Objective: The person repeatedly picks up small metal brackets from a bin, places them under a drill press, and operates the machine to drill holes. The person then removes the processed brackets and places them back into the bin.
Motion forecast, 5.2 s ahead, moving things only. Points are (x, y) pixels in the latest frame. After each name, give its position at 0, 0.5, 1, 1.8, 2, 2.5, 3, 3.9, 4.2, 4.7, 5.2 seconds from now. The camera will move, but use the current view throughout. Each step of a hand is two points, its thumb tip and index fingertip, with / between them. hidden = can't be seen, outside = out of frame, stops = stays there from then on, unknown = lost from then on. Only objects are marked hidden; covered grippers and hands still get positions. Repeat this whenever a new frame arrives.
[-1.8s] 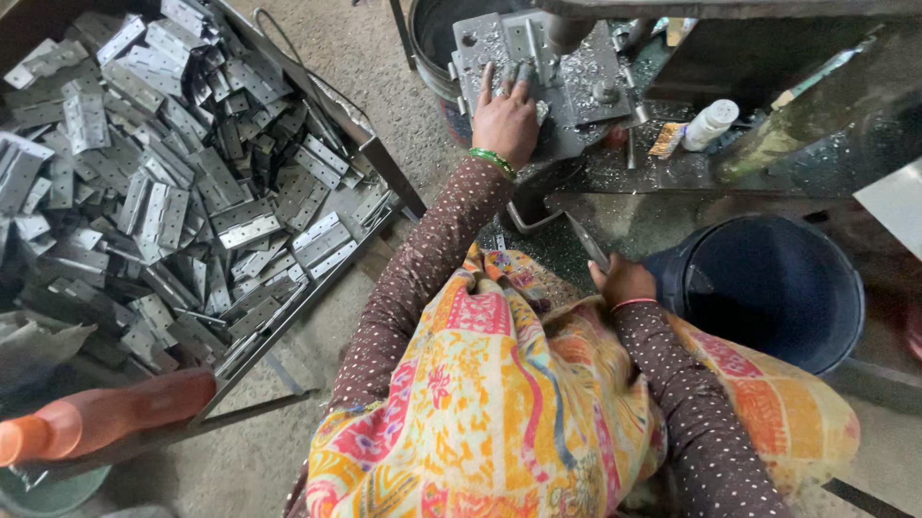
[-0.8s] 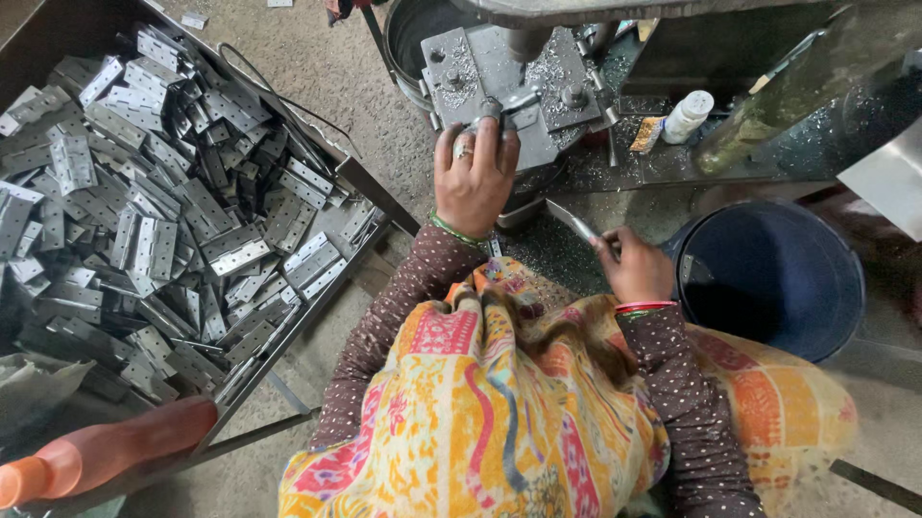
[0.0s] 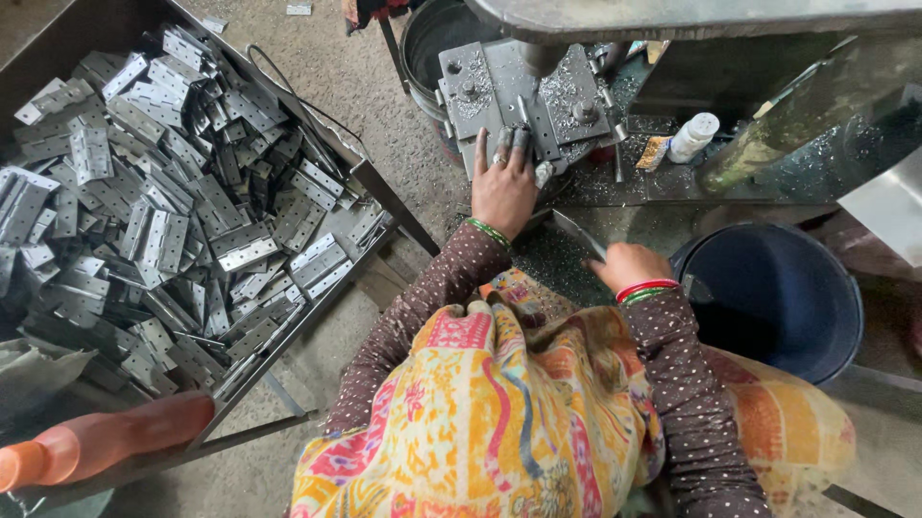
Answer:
metal hinge: (530, 129) (523, 129) (523, 106) (513, 98) (508, 87) (511, 65) (513, 78) stops
metal hinge: (248, 252) (248, 252) (248, 252) (248, 252) (248, 252) (248, 252) (248, 252) (248, 252) (298, 225) (406, 178) (537, 155)
drill press lever handle: (581, 237) (575, 254) (581, 241) (576, 253) (573, 247) (585, 246) (602, 241) (604, 236) (605, 243) (591, 244) (586, 242)
left hand: (530, 175)/(524, 150) (520, 174)/(517, 155) (522, 151)/(520, 135) (511, 146)/(511, 129) (510, 148)/(511, 132) (518, 131)/(518, 113) (462, 240)/(458, 213) (300, 232)/(286, 210) (306, 247)/(301, 233) (390, 201)/(384, 183) (535, 196)/(531, 161)
right hand: (588, 265)/(611, 265) (577, 272)/(594, 278) (581, 266)/(611, 276) (579, 268)/(601, 271) (577, 263)/(600, 264) (587, 265)/(611, 266) (598, 266)/(630, 269) (607, 265)/(647, 275) (604, 267)/(640, 274) (595, 274)/(627, 277) (591, 272)/(623, 278)

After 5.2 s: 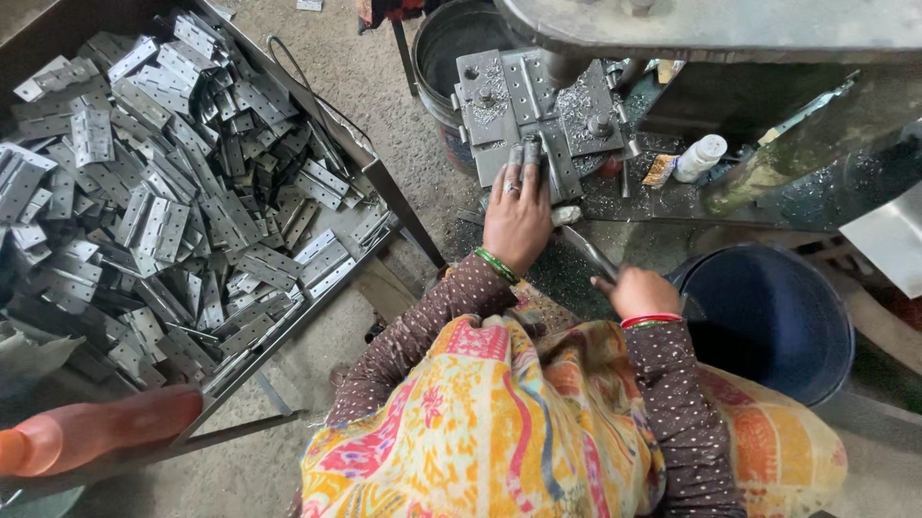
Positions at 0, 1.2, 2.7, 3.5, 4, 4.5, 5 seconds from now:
metal hinge: (549, 161) (529, 142) (528, 103) (540, 126) (543, 138) (507, 145) (542, 144)
left hand: (543, 202)/(541, 167) (524, 174)/(523, 152) (520, 153)/(520, 143) (539, 180)/(536, 175) (537, 166)/(536, 150) (492, 181)/(486, 138) (536, 175)/(531, 143)

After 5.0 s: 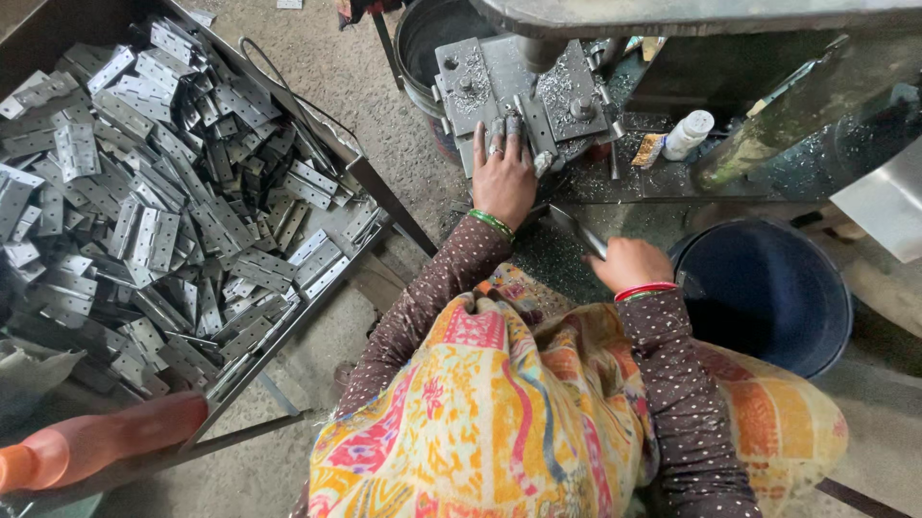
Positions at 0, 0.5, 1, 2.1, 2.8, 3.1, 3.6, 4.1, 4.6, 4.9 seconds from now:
metal hinge: (527, 129) (523, 121) (519, 106) (512, 88) (508, 71) stops
metal hinge: (262, 269) (262, 269) (262, 269) (262, 269) (262, 269) (262, 269) (248, 263) (282, 271) (271, 262) (385, 188)
drill press lever handle: (579, 232) (575, 246) (578, 247) (580, 237) (587, 244) (594, 226) (600, 228) (602, 231) (587, 243) (581, 241)
left hand: (524, 161)/(518, 129) (522, 158)/(514, 126) (517, 147)/(512, 123) (511, 141)/(512, 126) (508, 167)/(510, 143) (426, 232)/(406, 206) (276, 268)/(233, 252) (266, 274)/(240, 262) (287, 279)/(290, 264) (385, 210)/(383, 187)
right hand: (590, 263)/(613, 261) (579, 268)/(600, 269) (581, 268)/(605, 271) (586, 262)/(610, 272) (589, 272)/(611, 273) (597, 255)/(635, 261) (602, 259)/(640, 266) (602, 261)/(640, 267) (590, 272)/(621, 274) (585, 271)/(615, 275)

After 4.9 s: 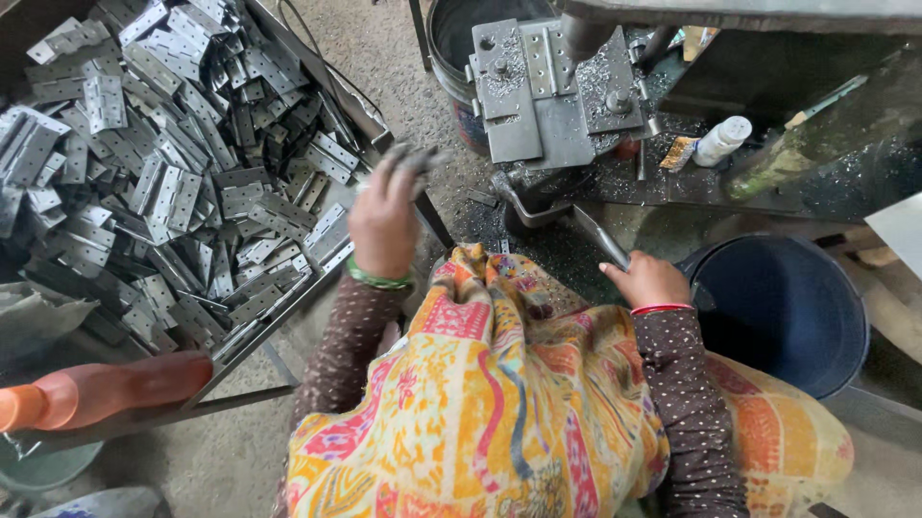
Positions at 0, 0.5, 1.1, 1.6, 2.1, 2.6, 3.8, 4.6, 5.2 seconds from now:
metal hinge: (549, 60) (549, 60) (533, 55) (530, 51) hidden hidden hidden hidden hidden
metal hinge: (415, 161) (561, 133) (547, 119) (544, 109) (547, 96) (543, 95) (540, 73) (571, 147) (538, 108)
drill press lever handle: (601, 237) (602, 237) (595, 255) (597, 235) (595, 245) (594, 258) (595, 244) (605, 239) (602, 239)
left hand: (411, 185)/(412, 162) (558, 172)/(552, 139) (545, 161)/(541, 145) (540, 151)/(539, 136) (544, 145)/(544, 131) (532, 142)/(534, 134) (537, 118)/(541, 101) (555, 178)/(562, 153) (552, 146)/(558, 114)

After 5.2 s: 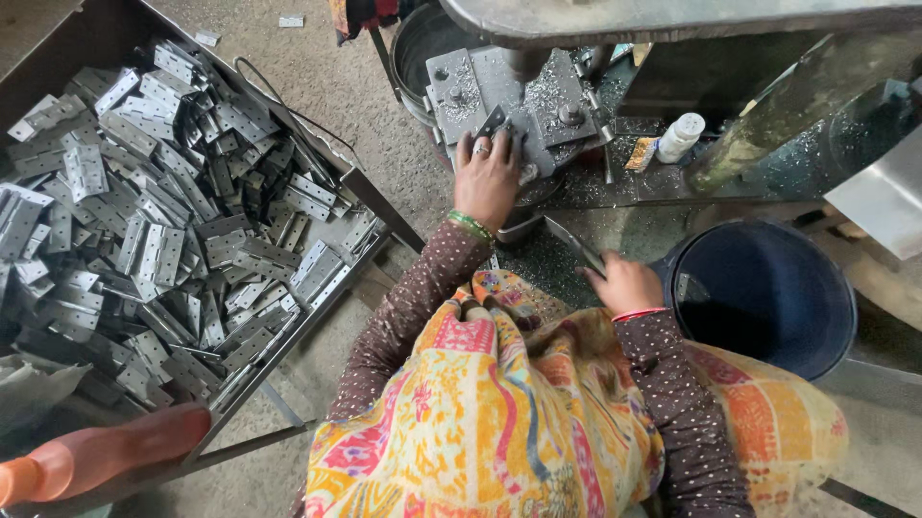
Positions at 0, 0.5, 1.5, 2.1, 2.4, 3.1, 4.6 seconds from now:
metal hinge: (493, 127) (524, 144) (512, 135) (511, 123) (511, 109) (500, 95) (495, 80)
left hand: (513, 161)/(514, 130) (521, 191)/(516, 160) (510, 170)/(504, 134) (507, 162)/(505, 147) (508, 154)/(504, 148) (504, 151)/(505, 143) (500, 132)/(498, 119)

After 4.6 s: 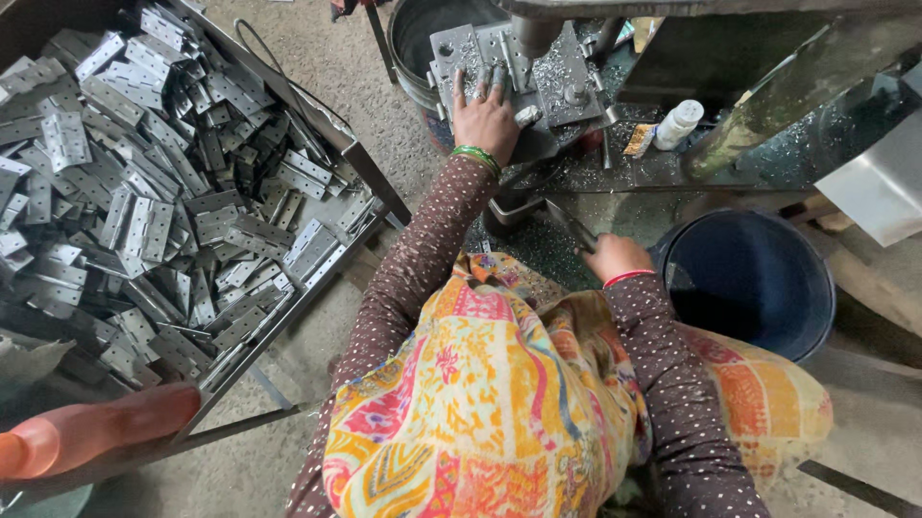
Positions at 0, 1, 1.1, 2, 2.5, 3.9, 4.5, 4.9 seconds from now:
metal hinge: (258, 237) (258, 237) (226, 214) (280, 226) (521, 123) (517, 102) (510, 84) (507, 78)
left hand: (508, 110)/(505, 97) (295, 229)/(244, 205) (272, 224)/(218, 198) (296, 231)/(294, 214) (545, 177)/(545, 145) (513, 140)/(511, 120) (509, 130)/(509, 118) (509, 133)/(510, 129)

